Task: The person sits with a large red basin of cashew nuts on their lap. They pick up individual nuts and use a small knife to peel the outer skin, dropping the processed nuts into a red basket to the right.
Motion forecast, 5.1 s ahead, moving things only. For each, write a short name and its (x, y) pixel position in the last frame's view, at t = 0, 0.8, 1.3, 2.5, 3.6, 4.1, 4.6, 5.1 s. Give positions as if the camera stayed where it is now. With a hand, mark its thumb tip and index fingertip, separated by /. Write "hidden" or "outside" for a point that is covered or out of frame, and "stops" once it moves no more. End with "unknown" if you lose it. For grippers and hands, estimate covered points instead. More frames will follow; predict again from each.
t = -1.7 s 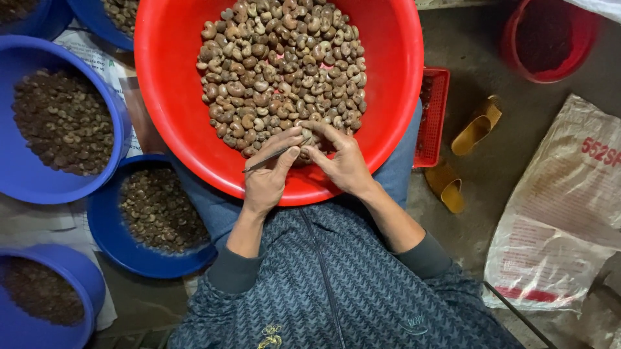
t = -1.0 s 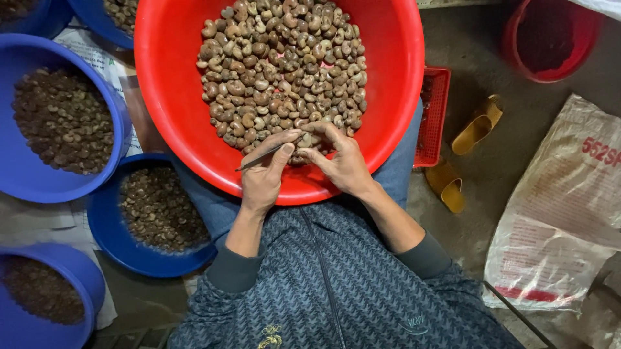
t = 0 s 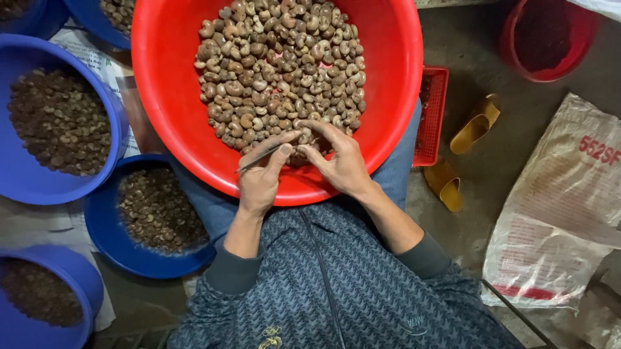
handful of cashew nuts: (305, 137) (309, 138) (311, 138) (443, 106) hidden hidden hidden hidden
right hand: (299, 147)/(303, 122) (306, 148)/(301, 122) (315, 146)/(305, 122) (434, 111)/(451, 91) (350, 118)/(345, 107) (334, 130)/(329, 123) (318, 140)/(319, 131) (311, 138)/(308, 121)

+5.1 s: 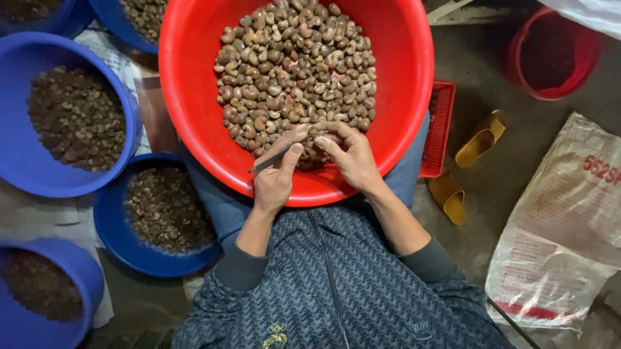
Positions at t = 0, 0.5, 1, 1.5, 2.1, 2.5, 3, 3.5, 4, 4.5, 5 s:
left hand: (301, 143)/(306, 130) (307, 145)/(312, 135) (303, 146)/(309, 135) (302, 146)/(308, 135) (303, 148)/(309, 137) (299, 147)/(305, 138) (299, 145)/(304, 136) (302, 146)/(306, 137) (307, 150)/(311, 140) stops
right hand: (320, 141)/(318, 124) (315, 146)/(316, 132) (314, 145)/(317, 132) (314, 147)/(320, 133) (315, 147)/(319, 134) (317, 147)/(324, 136) (313, 148)/(317, 139) (311, 150)/(311, 134) (311, 149)/(309, 134) (315, 145)/(313, 128) (320, 146)/(318, 128)

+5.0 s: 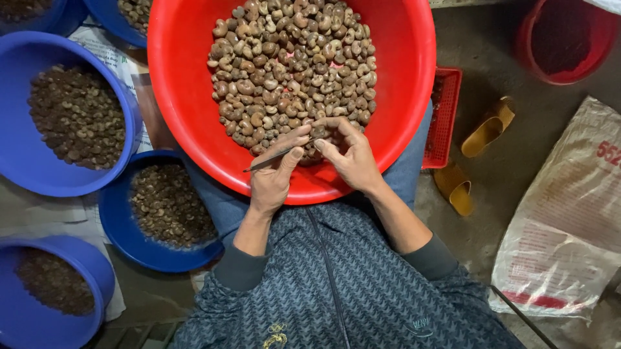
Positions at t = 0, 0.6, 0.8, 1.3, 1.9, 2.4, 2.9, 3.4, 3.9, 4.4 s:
small dark peeling knife: (272, 159) (270, 159) (267, 157) (263, 155) (269, 150) (267, 147) (272, 145) (272, 149) (273, 150) (281, 154)
handful of cashew nuts: (318, 133) (316, 134) (315, 135) (316, 134) (457, 125) hidden hidden hidden hidden hidden
left hand: (304, 150)/(310, 139) (301, 149)/(306, 140) (295, 147)/(302, 137) (292, 144)/(298, 135) (294, 137)/(301, 130) (290, 136)/(296, 128) (295, 136)/(301, 129) (298, 140)/(304, 133) (303, 141)/(308, 134) (309, 147)/(313, 138)
right hand: (318, 141)/(316, 122) (318, 142)/(313, 121) (319, 142)/(311, 121) (315, 143)/(311, 125) (448, 121)/(451, 116) (372, 108)/(369, 94) (341, 117)/(337, 108) (314, 142)/(311, 115) (309, 146)/(312, 118) (315, 147)/(314, 120)

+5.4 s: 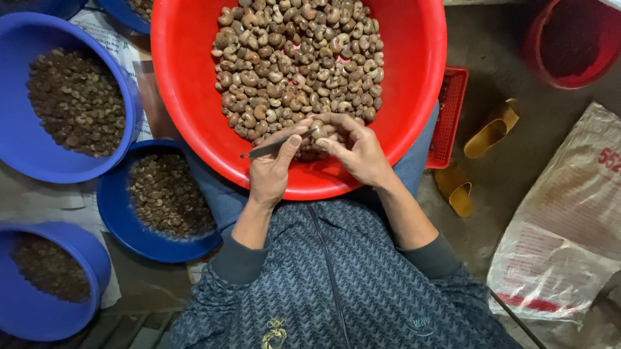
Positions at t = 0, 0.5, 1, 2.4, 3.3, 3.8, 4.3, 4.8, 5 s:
handful of cashew nuts: (319, 132) (322, 131) (322, 134) (317, 134) (321, 129) (324, 132) (324, 129) (326, 132) (335, 127)
right hand: (321, 142)/(319, 116) (327, 137)/(320, 115) (321, 143)/(316, 118) (318, 145)/(316, 124) (314, 140)/(317, 120) (320, 141)/(320, 121) (323, 140)/(327, 121) (326, 143)/(328, 123) (332, 138)/(336, 118)

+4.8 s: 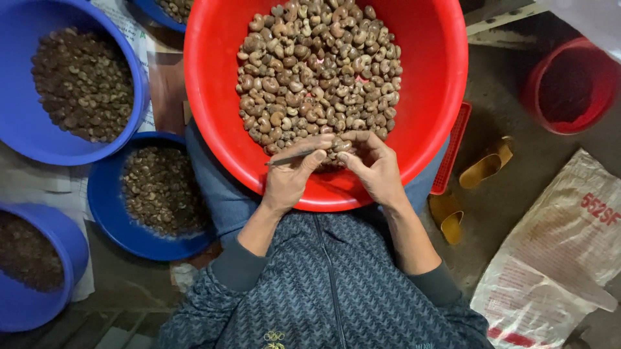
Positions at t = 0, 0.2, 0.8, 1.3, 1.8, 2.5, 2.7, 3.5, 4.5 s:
small dark peeling knife: (293, 158) (289, 153) (289, 151) (291, 153) (280, 155) (278, 153) (277, 152) (288, 157) (296, 162)
handful of cashew nuts: (342, 145) (353, 142) (476, 156) hidden hidden hidden hidden hidden hidden
left hand: (326, 153)/(331, 144) (319, 144)/(325, 137) (316, 143)/(322, 138) (322, 145)/(326, 139) (303, 140)/(305, 130) (303, 137)/(307, 127) (303, 137)/(307, 127) (319, 150)/(324, 139) (327, 156)/(334, 146)
right hand: (341, 156)/(344, 137) (349, 152)/(355, 133) (468, 145)/(476, 144) (466, 124)/(477, 114) (346, 144)/(348, 139) (316, 155)/(320, 142) (320, 152)/(322, 148) (330, 145)/(319, 137) (332, 159)/(336, 139)

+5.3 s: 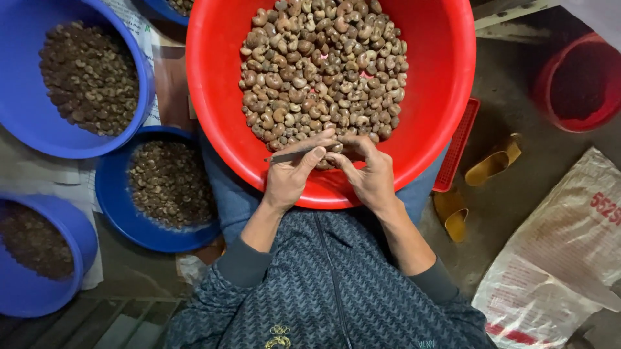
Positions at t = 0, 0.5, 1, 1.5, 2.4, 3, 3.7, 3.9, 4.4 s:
handful of cashew nuts: (337, 147) (335, 148) (336, 147) (334, 149) (343, 147) (474, 149) hidden hidden hidden
left hand: (328, 149)/(334, 142) (324, 148)/(331, 141) (323, 153)/(330, 143) (322, 150)/(328, 142) (329, 156)/(333, 146) (321, 143)/(327, 136) (319, 143)/(323, 139) (316, 146)/(324, 140) (312, 144)/(319, 138)
right hand: (328, 156)/(336, 139) (331, 155)/(339, 140) (330, 158)/(342, 140) (328, 158)/(336, 141) (339, 159)/(338, 142) (474, 139)/(472, 135) (375, 121)/(379, 119) (369, 122)/(368, 120) (348, 144)/(350, 138)

